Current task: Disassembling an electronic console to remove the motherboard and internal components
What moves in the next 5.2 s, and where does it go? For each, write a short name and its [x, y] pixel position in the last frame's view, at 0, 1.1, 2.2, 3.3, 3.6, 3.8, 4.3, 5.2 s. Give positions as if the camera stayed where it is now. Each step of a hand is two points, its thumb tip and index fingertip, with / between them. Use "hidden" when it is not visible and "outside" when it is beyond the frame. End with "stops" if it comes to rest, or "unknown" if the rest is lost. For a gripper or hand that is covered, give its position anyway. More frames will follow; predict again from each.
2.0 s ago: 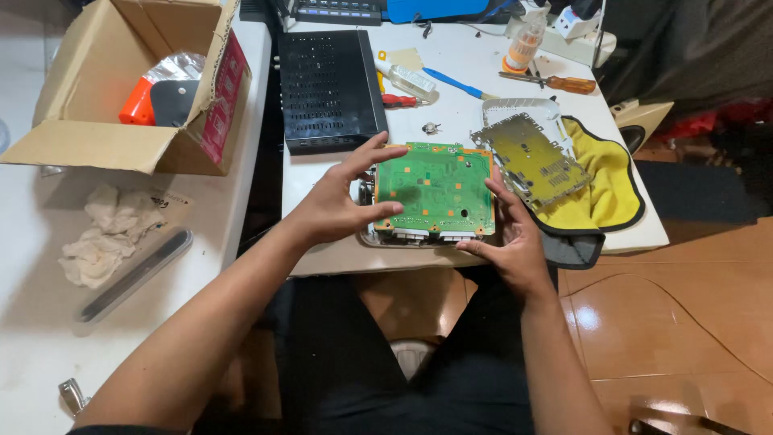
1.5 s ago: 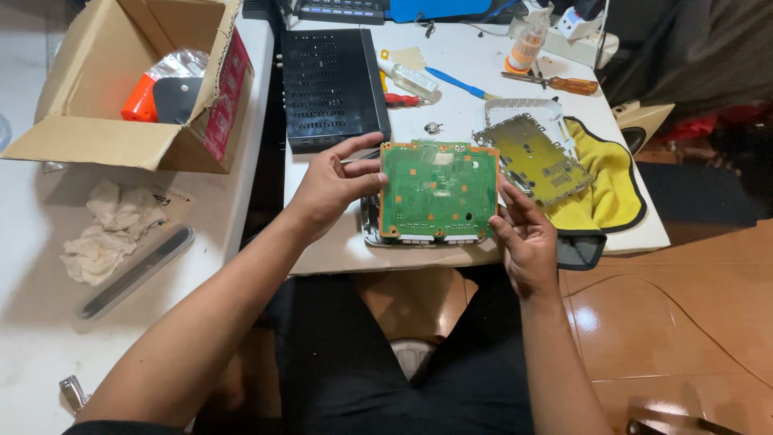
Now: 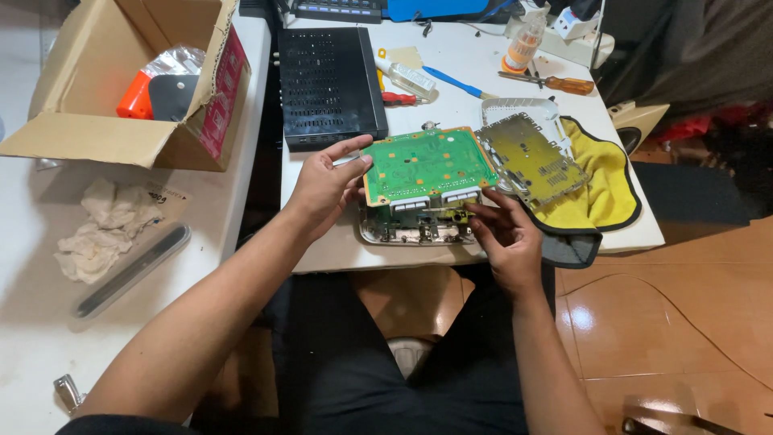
green motherboard: [429, 168] [427, 177] [425, 165] [425, 167] [427, 168] [427, 163] [427, 162] [435, 153]
left hand: [370, 159]/[369, 138] [371, 162]/[374, 133] [366, 165]/[367, 138] [366, 162]/[369, 139] [367, 163]/[368, 140] [368, 162]/[369, 140] [366, 164]/[363, 135] [356, 190]/[394, 137]
right hand: [471, 223]/[484, 192] [477, 209]/[477, 198] [416, 201]/[430, 184] [455, 218]/[457, 206] [462, 228]/[462, 216] [465, 234]/[463, 222] [457, 199]/[453, 187] [453, 182]/[452, 178]

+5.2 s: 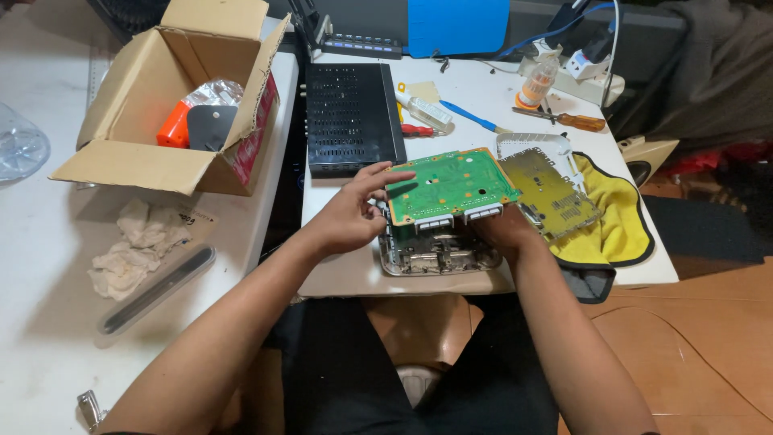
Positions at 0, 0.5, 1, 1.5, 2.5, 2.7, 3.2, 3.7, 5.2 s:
green motherboard: [449, 187] [449, 198] [454, 205] [447, 181] [438, 172] [435, 166] [431, 171] [431, 168] [462, 203]
inner metal shield plate: [437, 237] [442, 243] [452, 249] [453, 220] [443, 202] [440, 213] [443, 222] [433, 218] [441, 257]
left hand: [373, 222]/[412, 174] [390, 207]/[420, 186] [402, 214]/[425, 193] [398, 195]/[417, 166] [396, 182]/[407, 176] [393, 175]/[404, 172] [396, 165]/[403, 166] [397, 158]/[385, 185] [410, 199]/[427, 192]
right hand: [465, 214]/[464, 209] [481, 213]/[484, 192] [501, 223]/[498, 195] [496, 198]/[495, 188] [507, 186]/[502, 180] [497, 200]/[500, 189] [506, 206]/[494, 200] [509, 190]/[499, 211] [447, 215]/[461, 223]

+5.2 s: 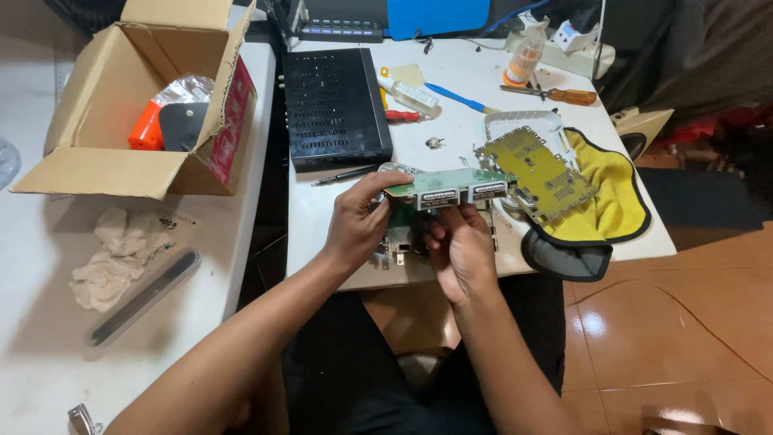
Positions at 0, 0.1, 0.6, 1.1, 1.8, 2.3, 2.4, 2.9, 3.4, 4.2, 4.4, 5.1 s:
green motherboard: [449, 186] [450, 186] [446, 190] [447, 194] [447, 195] [449, 192] [447, 193] [439, 182] [369, 131] [372, 155] [373, 156] [376, 160]
inner metal shield plate: [417, 236] [417, 236] [417, 236] [417, 236] [417, 236] [417, 236] [417, 236] [417, 236] [417, 236] [438, 229] stops
left hand: [395, 186]/[412, 177] [396, 187]/[412, 178] [389, 193]/[410, 183] [392, 195]/[408, 188] [410, 210]/[410, 181] [410, 211]/[430, 189] [408, 213]/[432, 194] [404, 195]/[424, 182] [347, 134]/[317, 115] [347, 136]/[316, 115] [347, 136]/[315, 110] [346, 139]/[321, 115]
right hand: [435, 200]/[450, 207] [435, 204]/[450, 210] [433, 209]/[441, 206] [434, 211]/[435, 206] [436, 217]/[431, 212] [432, 211]/[436, 211] [430, 211]/[432, 211] [430, 207]/[430, 206] [427, 206]/[424, 197] [454, 223]/[483, 200] [438, 242]/[475, 183] [443, 279]/[437, 185]

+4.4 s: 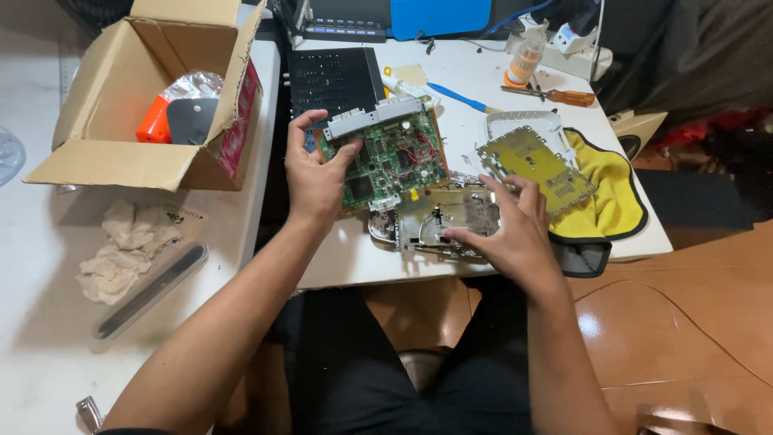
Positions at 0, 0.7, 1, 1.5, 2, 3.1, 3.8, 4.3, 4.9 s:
green motherboard: [382, 152] [384, 157] [380, 153] [373, 139] [371, 140] [399, 170] [417, 196] [421, 201] [427, 197]
inner metal shield plate: [449, 217] [444, 220] [446, 218] [447, 192] [478, 201] [533, 163] stops
left hand: [357, 132]/[326, 107] [355, 136]/[330, 112] [350, 136]/[324, 112] [331, 125]/[311, 107] [322, 128]/[310, 114] [357, 151]/[342, 118] [388, 164]/[373, 115] [398, 176]/[393, 134] [394, 183]/[388, 141]
right hand: [445, 238]/[481, 180] [448, 275]/[442, 183] [443, 269]/[440, 165] [446, 250]/[463, 147] [471, 270]/[464, 171] [512, 194]/[542, 151] [458, 199]/[463, 180] [465, 201]/[473, 189] [468, 203]/[472, 196]

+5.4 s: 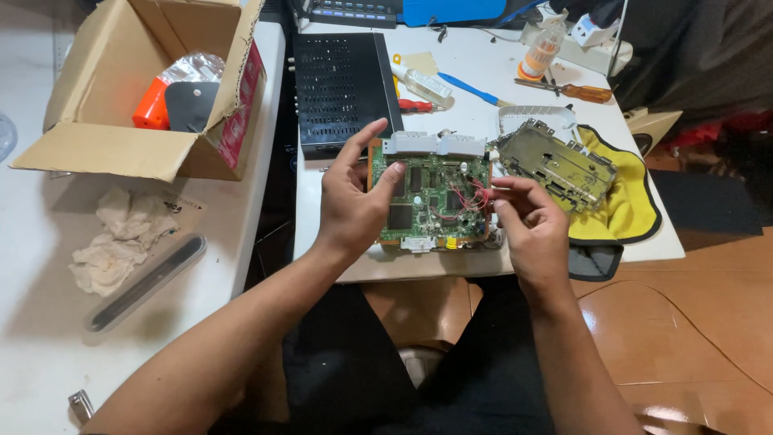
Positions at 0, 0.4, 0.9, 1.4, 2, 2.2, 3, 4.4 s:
green motherboard: [430, 193] [433, 198] [443, 202] [445, 204] [440, 225] [435, 208] [445, 204] [427, 188]
left hand: [401, 167]/[389, 115] [402, 164]/[394, 118] [409, 171]/[404, 127] [409, 174]/[408, 131] [409, 175]/[420, 148] [402, 165]/[404, 131] [408, 178]/[409, 139] [403, 166]/[398, 120]
right hand: [495, 202]/[493, 182] [474, 194]/[472, 180] [486, 191]/[488, 182] [491, 191]/[493, 186] [505, 255]/[508, 202] [502, 201]/[507, 186] [491, 200]/[499, 193] [472, 216]/[473, 199]

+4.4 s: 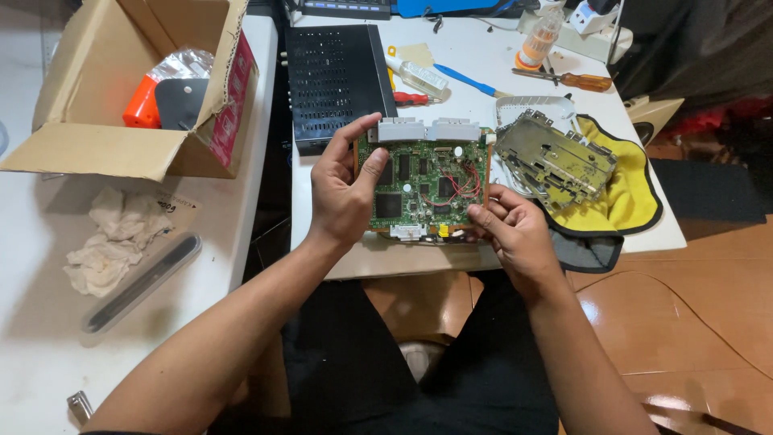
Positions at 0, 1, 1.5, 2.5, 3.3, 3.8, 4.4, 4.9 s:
green motherboard: [422, 181] [472, 172] [495, 174] [486, 166] [488, 128] [462, 76] [461, 76] [470, 69]
white console shell with disc drive: [437, 237] [437, 237] [441, 214] [451, 222] [448, 207] stops
left hand: [396, 160]/[390, 112] [392, 156]/[392, 122] [415, 175]/[425, 188] [417, 177]/[423, 158] [430, 157]/[429, 152] [425, 65]/[413, 66] [427, 82]/[419, 74] [449, 189]/[448, 179]
right hand: [468, 209]/[469, 192] [512, 172]/[503, 171] [524, 179]/[526, 173] [513, 198]/[517, 179] [522, 205]/[514, 174] [507, 210]/[503, 218] [520, 208]/[519, 204] [488, 214]/[490, 199]

